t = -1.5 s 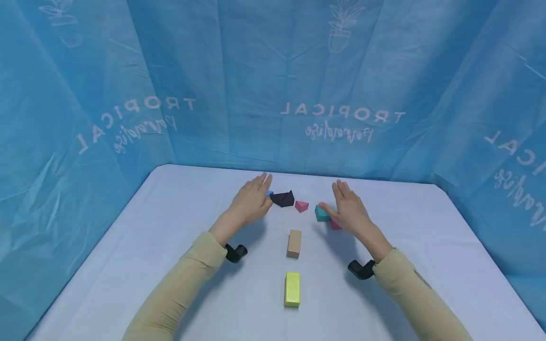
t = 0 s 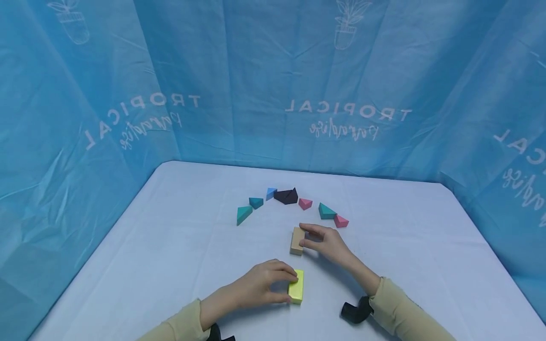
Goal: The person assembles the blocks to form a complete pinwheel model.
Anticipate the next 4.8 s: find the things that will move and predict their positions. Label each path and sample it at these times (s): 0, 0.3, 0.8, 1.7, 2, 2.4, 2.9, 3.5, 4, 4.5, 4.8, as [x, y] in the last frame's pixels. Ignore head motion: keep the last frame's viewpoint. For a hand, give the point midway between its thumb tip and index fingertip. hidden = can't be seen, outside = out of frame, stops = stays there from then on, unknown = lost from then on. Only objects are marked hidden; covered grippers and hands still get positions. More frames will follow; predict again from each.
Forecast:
yellow rectangular block: [296, 286] [297, 281] [297, 275] stops
small pink triangular block: [341, 222] [341, 222] [341, 222] [341, 222] [341, 222] [341, 222] [339, 220] [341, 223] [342, 217] [335, 204] [318, 208]
left hand: [290, 289] [291, 283] [291, 279] [289, 250] [293, 257] stops
right hand: [293, 233] [293, 236] [293, 240] [318, 218] [339, 206] [337, 214] [334, 219] [336, 222] [340, 218] [332, 206] [315, 210]

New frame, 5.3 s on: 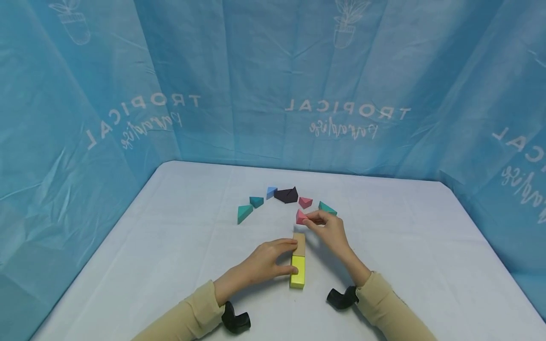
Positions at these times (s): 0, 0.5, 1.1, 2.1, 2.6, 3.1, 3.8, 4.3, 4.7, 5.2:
small pink triangular block: [301, 218] [298, 225] stops
large teal triangular block: [326, 208] [326, 208] [326, 208] [326, 208] [326, 208] [324, 210] [325, 203] [306, 215] [303, 221] [304, 225]
right hand: [298, 219] [295, 227] [292, 222] [295, 220] [322, 201] [317, 208] [319, 202] [302, 213] [298, 220] [297, 224]

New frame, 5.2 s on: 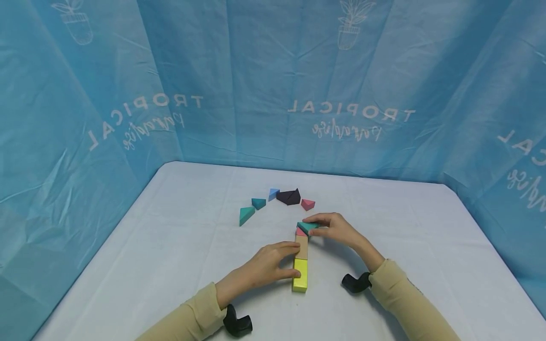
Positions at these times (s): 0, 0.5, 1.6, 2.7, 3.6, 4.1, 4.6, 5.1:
small pink triangular block: [308, 205] [308, 205] [308, 205] [308, 205] [307, 204] [308, 204] [308, 207] [304, 218]
right hand: [300, 226] [300, 230] [291, 226] [304, 201] [306, 203] [307, 202] [307, 204] [303, 214]

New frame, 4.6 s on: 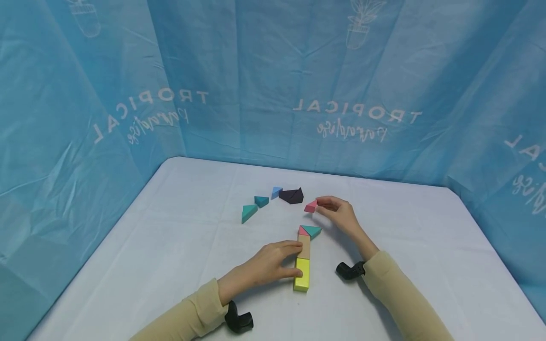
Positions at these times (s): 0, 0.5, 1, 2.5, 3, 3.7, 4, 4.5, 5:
small pink triangular block: [311, 207] [307, 218] [307, 219] stops
dark brown triangular block: [299, 197] [299, 197] [299, 197] [299, 197] [299, 197] [296, 198] [299, 197] [303, 208] [303, 211]
right hand: [310, 204] [307, 213] [306, 213] [305, 202] [294, 191] [293, 193] [296, 191] [298, 203] [297, 206]

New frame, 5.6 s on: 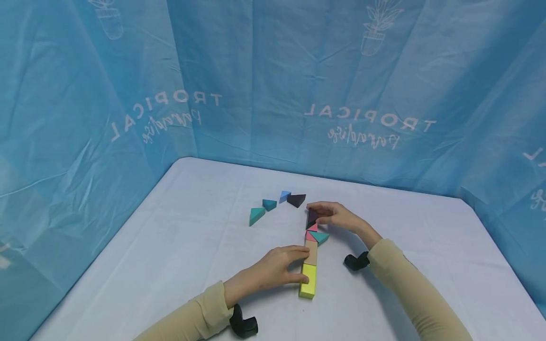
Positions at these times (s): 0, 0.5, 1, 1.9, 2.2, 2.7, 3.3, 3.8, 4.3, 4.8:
right hand: [306, 212] [305, 210] [303, 213] [313, 221] [311, 247] [308, 260] stops

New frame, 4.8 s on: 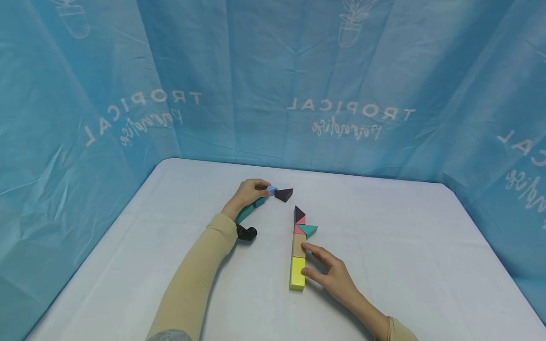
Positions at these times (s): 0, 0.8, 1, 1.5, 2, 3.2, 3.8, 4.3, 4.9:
light blue triangular block: [271, 189] [267, 184] [272, 183] [289, 199] [289, 214] stops
left hand: [264, 188] [262, 180] [268, 180] [285, 197] [284, 211] [284, 210] [239, 192] [235, 210] [237, 210]

